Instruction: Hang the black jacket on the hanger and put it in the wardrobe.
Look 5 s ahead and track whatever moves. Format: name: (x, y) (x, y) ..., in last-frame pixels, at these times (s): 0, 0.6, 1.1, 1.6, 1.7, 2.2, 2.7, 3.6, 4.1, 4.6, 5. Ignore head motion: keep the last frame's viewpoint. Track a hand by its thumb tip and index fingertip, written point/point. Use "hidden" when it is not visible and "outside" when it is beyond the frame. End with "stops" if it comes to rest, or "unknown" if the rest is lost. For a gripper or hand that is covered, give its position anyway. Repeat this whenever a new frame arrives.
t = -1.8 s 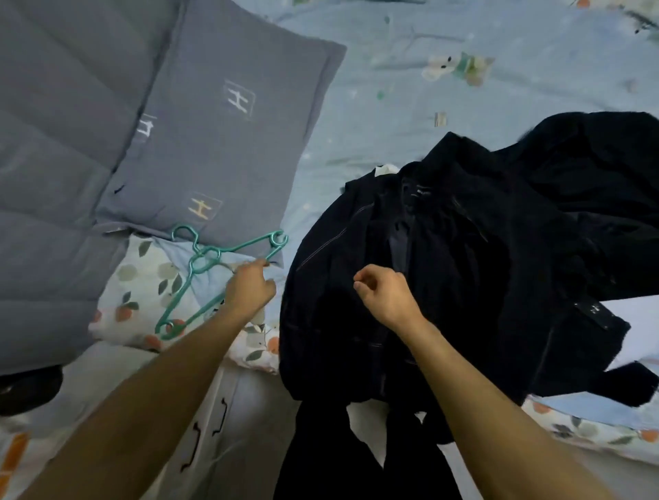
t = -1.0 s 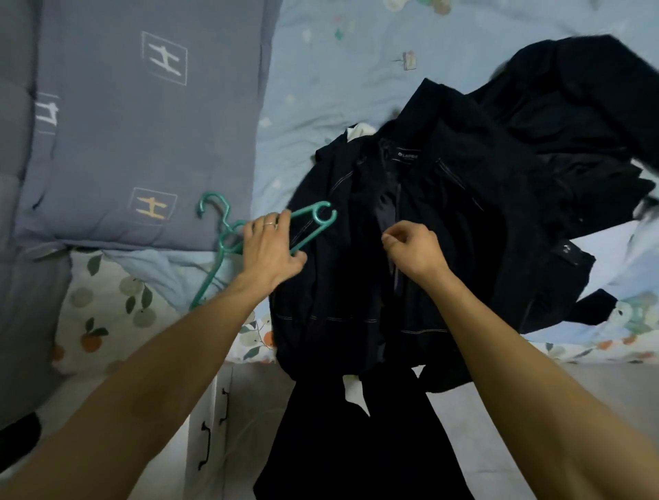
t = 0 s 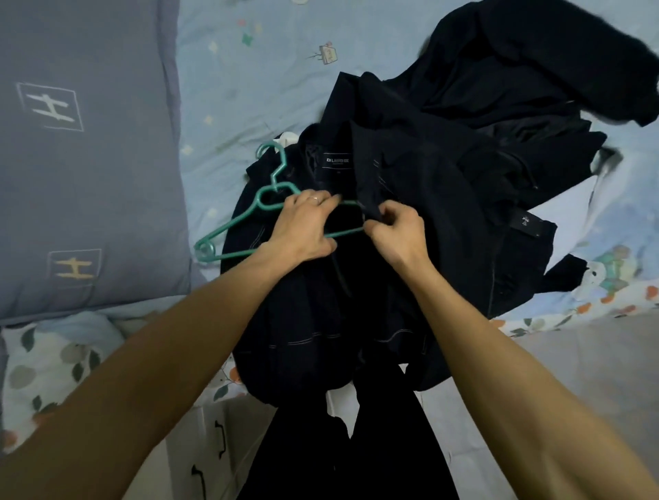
green plastic hanger: (282, 214) (301, 211) (352, 147) (315, 154) (312, 154) (322, 168) (366, 141) (367, 155) (368, 167) (381, 184) (457, 225)
black jacket with white stitching: (345, 283) (333, 273) (352, 270) (341, 273) (341, 273) (336, 278) (342, 272) (351, 272) (362, 271) (379, 320) (426, 429)
left hand: (333, 243)/(336, 193) (301, 248)/(273, 189) (352, 188)/(331, 142) (329, 205)/(303, 181) (324, 205)/(318, 191) (294, 217)/(275, 183) (315, 213)/(292, 190) (340, 193)/(342, 217) (346, 186)/(327, 174) (343, 209)/(334, 186) (364, 252)/(365, 240)
right hand: (369, 226)/(378, 232) (354, 221)/(349, 219) (383, 181)/(396, 161) (333, 190)/(312, 143) (333, 193)/(308, 146) (344, 206)/(318, 162) (346, 207)/(324, 158) (374, 179)/(381, 155) (395, 177)/(410, 152) (423, 197)/(442, 186) (511, 247)/(563, 241)

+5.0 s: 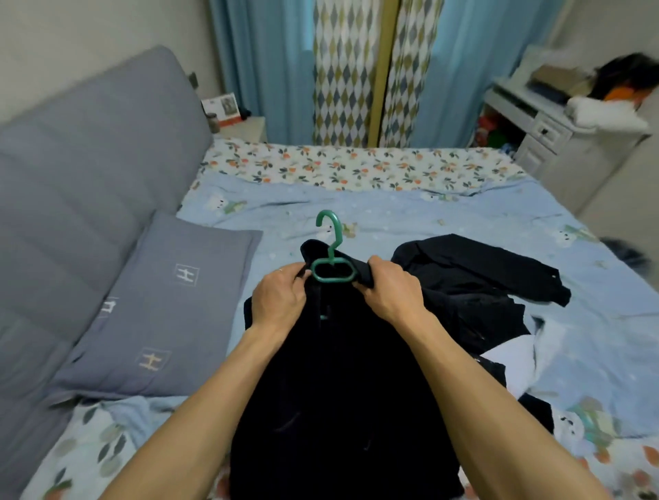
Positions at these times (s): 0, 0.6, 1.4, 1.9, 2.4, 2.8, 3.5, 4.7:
green plastic hanger: (333, 267) (335, 150) (325, 133) (310, 136) (314, 129) (292, 69) (275, 79) hidden
black jacket with white stitching: (340, 392) (359, 328) (360, 316) (335, 321) (336, 317) (332, 280) (328, 281) hidden
left hand: (302, 271)/(306, 274) (304, 140)/(304, 137) (264, 156)/(264, 162) (279, 129)/(272, 120) (302, 133)/(305, 96) (279, 60)/(285, 42) (268, 75)/(268, 63) unknown
right hand: (354, 277)/(372, 276) (365, 184)/(377, 186) (358, 153)/(356, 157) (353, 105)/(365, 142) (335, 94)/(346, 150) (341, 97)/(347, 101) (341, 107)/(356, 124) unknown

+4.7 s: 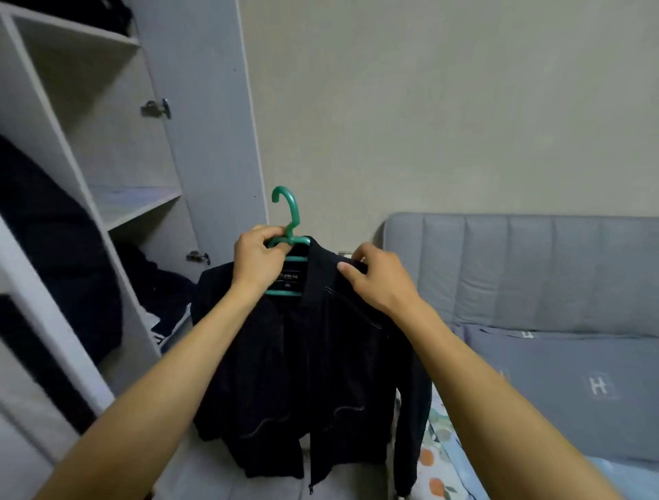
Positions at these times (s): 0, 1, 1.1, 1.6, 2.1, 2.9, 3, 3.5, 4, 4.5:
green plastic hanger: (290, 245) (151, 275) (143, 268) (131, 244) (93, 246) outside outside outside outside outside
black jacket with white stitching: (309, 361) (219, 307) (220, 293) (227, 269) (203, 270) (98, 224) (80, 213) (53, 187) (15, 194) (15, 197)
navy puffer coat: (57, 253) (57, 253) (57, 253) (57, 253) (57, 253) (57, 253) (52, 230) (43, 214) (48, 210) (51, 206)
left hand: (289, 242)/(296, 234) (142, 286)/(145, 275) (133, 279)/(135, 268) (150, 254)/(164, 272) (114, 262)/(124, 269) outside outside outside outside outside
right hand: (341, 262)/(352, 263) (207, 294)/(222, 289) (198, 286)/(214, 281) (171, 277)/(188, 260) (141, 273)/(159, 257) (74, 182)/(67, 184) (52, 170)/(35, 165) (15, 152)/(9, 149) (11, 145)/(30, 143) (7, 143)/(27, 141)

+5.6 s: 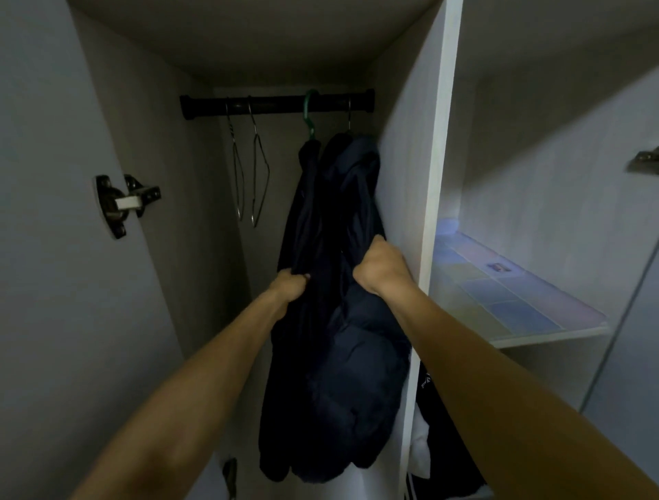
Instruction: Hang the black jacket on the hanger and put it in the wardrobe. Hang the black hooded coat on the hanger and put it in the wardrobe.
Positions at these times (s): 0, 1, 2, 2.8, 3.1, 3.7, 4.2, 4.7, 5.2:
black jacket with white stitching: (297, 309) (271, 310) (271, 310) (271, 310) (271, 310) hidden hidden hidden hidden
navy puffer coat: (355, 325) (357, 367) (357, 367) (357, 367) (357, 367) (357, 367) hidden hidden hidden
metal wire hanger: (259, 170) (259, 170) (269, 139) (283, 163) (316, 274) outside outside hidden hidden
left hand: (313, 276)/(305, 273) (253, 204)/(253, 202) (284, 147)/(291, 155) (317, 170)/(320, 184) (377, 277)/(379, 305) outside unknown
right hand: (362, 266)/(368, 250) (351, 248)/(345, 245) (379, 240)/(368, 248) (356, 235)/(348, 241) (406, 334)/(413, 346) outside unknown

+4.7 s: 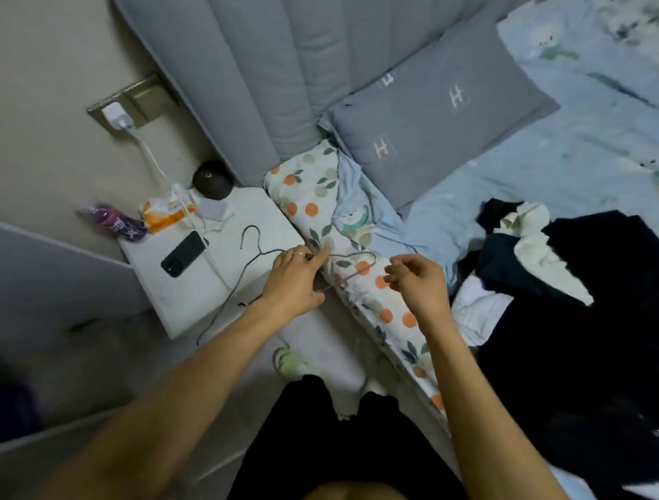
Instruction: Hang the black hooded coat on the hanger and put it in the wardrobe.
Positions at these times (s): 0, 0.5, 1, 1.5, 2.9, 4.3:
metal wire hanger: (270, 280) (322, 225) (355, 210) stops
black hooded coat: (602, 258) (602, 258) (602, 258) (602, 258) (602, 258) (627, 233)
white garment: (479, 309) (479, 309) (479, 309) (479, 309) (557, 308) (537, 319)
dark teal garment: (510, 268) (510, 268) (510, 268) (510, 268) (510, 268) (569, 247)
left hand: (323, 294)/(326, 245) (381, 250)/(403, 207) (414, 228)/(417, 215) (481, 290)/(482, 293) (502, 256)/(502, 258) (486, 217)/(477, 220)
right hand: (397, 266)/(390, 266) (443, 260)/(441, 253) (474, 247)/(474, 244) (539, 337)/(536, 331) (543, 298)/(561, 279) (512, 243)/(522, 240)

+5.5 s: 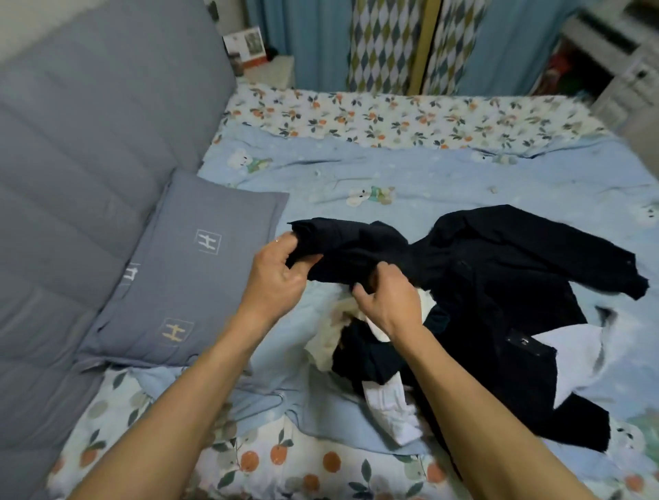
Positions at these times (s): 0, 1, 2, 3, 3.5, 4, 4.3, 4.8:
black hooded coat: (350, 249) (313, 299) (354, 303) (340, 256) (328, 252) (344, 354) (352, 349) (313, 348)
left hand: (314, 253)/(317, 242) (283, 256)/(311, 238) (305, 282)/(314, 271) (278, 246)/(275, 239) (286, 282)/(287, 263) (349, 316)/(348, 336) (342, 330)/(336, 316) (280, 343)/(278, 324)
right hand: (357, 283)/(376, 286) (332, 253)/(322, 239) (421, 271)/(414, 270) (413, 198)/(400, 196) (387, 252)/(385, 244) (394, 360)/(380, 340) (417, 375)/(394, 344) (368, 327)/(377, 329)

